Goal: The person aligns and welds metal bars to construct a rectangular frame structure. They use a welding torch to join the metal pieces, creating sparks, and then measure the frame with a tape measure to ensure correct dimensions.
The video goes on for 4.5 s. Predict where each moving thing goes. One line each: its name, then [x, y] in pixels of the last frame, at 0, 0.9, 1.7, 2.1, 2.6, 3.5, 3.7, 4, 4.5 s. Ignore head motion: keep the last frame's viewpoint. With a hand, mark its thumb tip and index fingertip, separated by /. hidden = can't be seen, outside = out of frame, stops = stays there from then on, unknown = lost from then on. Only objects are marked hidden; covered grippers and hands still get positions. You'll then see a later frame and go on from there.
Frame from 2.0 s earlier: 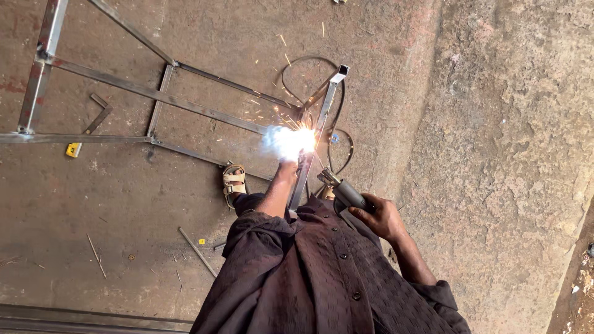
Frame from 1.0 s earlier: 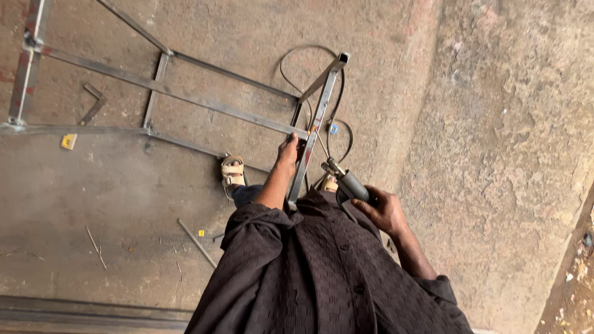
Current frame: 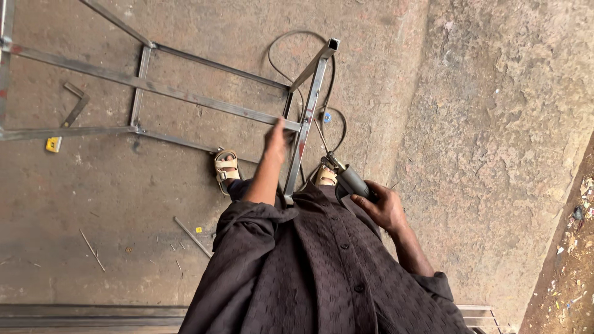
welded steel frame: [167, 92] [169, 92] [165, 84] [167, 80] [142, 66] stops
welding electrode holder with cable: [351, 181] [354, 162] [347, 165] [357, 166] [324, 196] [285, 276] outside outside outside
left hand: [281, 118]/[287, 123] [246, 100]/[247, 107] [259, 111]/[284, 115] [256, 109]/[269, 114] [205, 144]/[217, 146] [202, 158]/[203, 159] [181, 166]/[182, 164] [100, 177]/[104, 174] [66, 170]/[69, 164]
right hand: [355, 200]/[365, 183] [360, 204]/[372, 188] [360, 195]/[374, 178] [361, 197]/[373, 181] [347, 186]/[358, 171] [350, 262]/[367, 256] [324, 292]/[345, 289] outside [233, 261]/[249, 265]

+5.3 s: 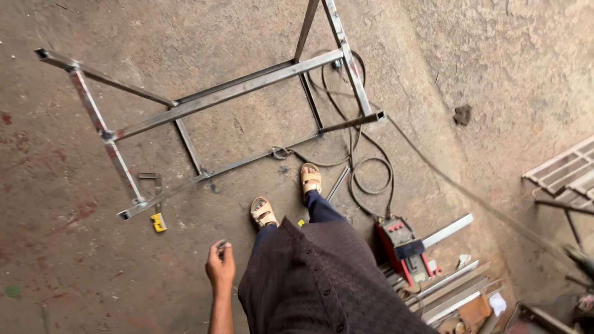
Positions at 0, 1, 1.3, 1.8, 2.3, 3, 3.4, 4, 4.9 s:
welded steel frame: [227, 96] [227, 96] [270, 137] [271, 132] [260, 83] [269, 115] [270, 124] [274, 107] [294, 87]
welding electrode holder with cable: [581, 262] [359, 167] [364, 178] stops
ground cable with hooked wire end: [280, 152] [280, 152] [291, 152] [321, 148] [357, 139] stops
left hand: [229, 242]/[223, 239] [269, 160]/[263, 151] [264, 151]/[257, 142] [264, 143]/[260, 133] [253, 138]/[244, 129] [244, 139]/[241, 138] [246, 149]/[244, 147] [254, 135]/[236, 122] [247, 128]/[242, 124]
right hand: [534, 250]/[546, 248] [366, 145]/[370, 148] [306, 150]/[312, 143] [333, 146]/[338, 146] [336, 133]/[338, 126] [297, 129]/[298, 128] [300, 132]/[304, 131] [310, 112]/[314, 108] [324, 101]/[329, 100]

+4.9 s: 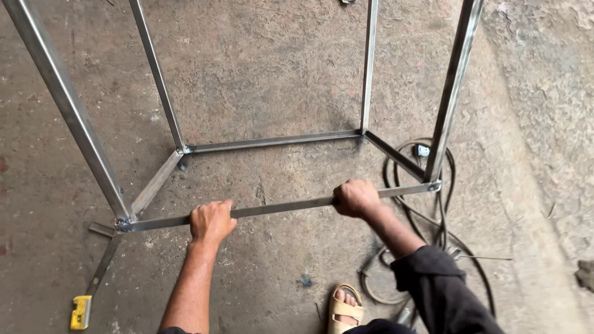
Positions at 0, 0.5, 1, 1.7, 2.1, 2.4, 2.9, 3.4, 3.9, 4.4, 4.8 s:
welded steel frame: [277, 144] [274, 143] [260, 103] [263, 109] [263, 118] [261, 117] [256, 133] [248, 136] [264, 104] [265, 93] [271, 103]
left hand: [230, 216]/[226, 210] [232, 221]/[229, 215] [231, 213]/[228, 206] [233, 219]/[229, 211] [231, 225]/[231, 221] [236, 244]/[232, 244] [222, 261]/[216, 253] [175, 132]/[156, 109] [200, 39]/outside [278, 203]/[247, 196] [273, 194]/[251, 188]
right hand: [336, 201]/[343, 202] [337, 206]/[346, 207] [335, 193]/[341, 193] [338, 192]/[344, 194] [336, 204]/[344, 206] [346, 230]/[354, 223] [367, 218]/[367, 216] [350, 68]/[345, 43] [311, 257]/[322, 205] [299, 184]/[333, 178] [298, 171]/[331, 166]

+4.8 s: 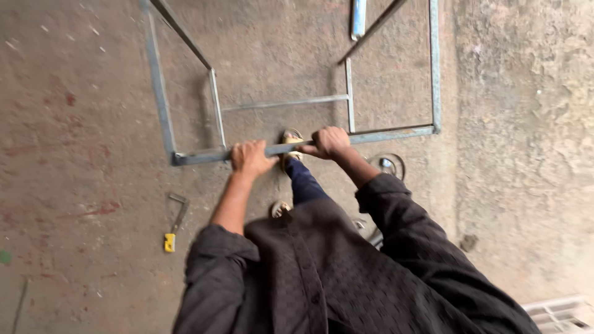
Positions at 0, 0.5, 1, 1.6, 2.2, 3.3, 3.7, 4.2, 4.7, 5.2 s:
welded steel frame: [290, 93] [293, 94] [284, 80] [283, 59] [281, 52] [289, 75] [287, 78] [286, 78] [287, 77] [290, 89]
left hand: [280, 165]/[265, 156] [280, 176]/[268, 174] [173, 96]/[136, 89] [171, 76]/[165, 86] [167, 91]/[161, 100] [271, 132]/[266, 137] [271, 145]/[267, 151] [271, 149]/[266, 156] [272, 152]/[267, 159] [268, 160]/[261, 166]
right hand: [299, 156]/[322, 151] [300, 176]/[325, 170] [396, 70]/[426, 58] [419, 63]/[422, 73] [415, 64]/[424, 74] [354, 116]/[364, 121] [352, 118]/[362, 126] [354, 124]/[363, 132] [356, 127]/[364, 139] [350, 132]/[358, 142]

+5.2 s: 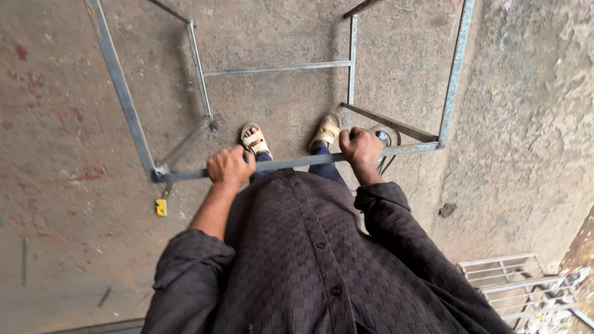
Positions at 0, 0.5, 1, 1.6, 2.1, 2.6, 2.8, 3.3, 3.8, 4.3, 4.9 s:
welded steel frame: [280, 69] [289, 90] [286, 110] [288, 109] [268, 101] [269, 83] [273, 80] [336, 159] [371, 210] stops
left hand: [246, 152]/[239, 156] [251, 265]/[239, 242] [257, 308]/[251, 295] [244, 307]/[245, 297] [276, 148]/[271, 150] [286, 144]/[276, 146] [287, 145]/[277, 144] [352, 181]/[337, 154] [440, 241]/[439, 230] [433, 246]/[434, 238] [433, 308]/[432, 304]
right hand: [345, 130]/[351, 140] [338, 133]/[346, 140] [340, 134]/[346, 137] [344, 143]/[352, 148] [349, 133]/[357, 141] [354, 138]/[359, 148] [354, 139]/[360, 147] [387, 127]/[392, 129] [432, 104]/[433, 103] [493, 84]/[475, 81] [515, 87]/[497, 75]

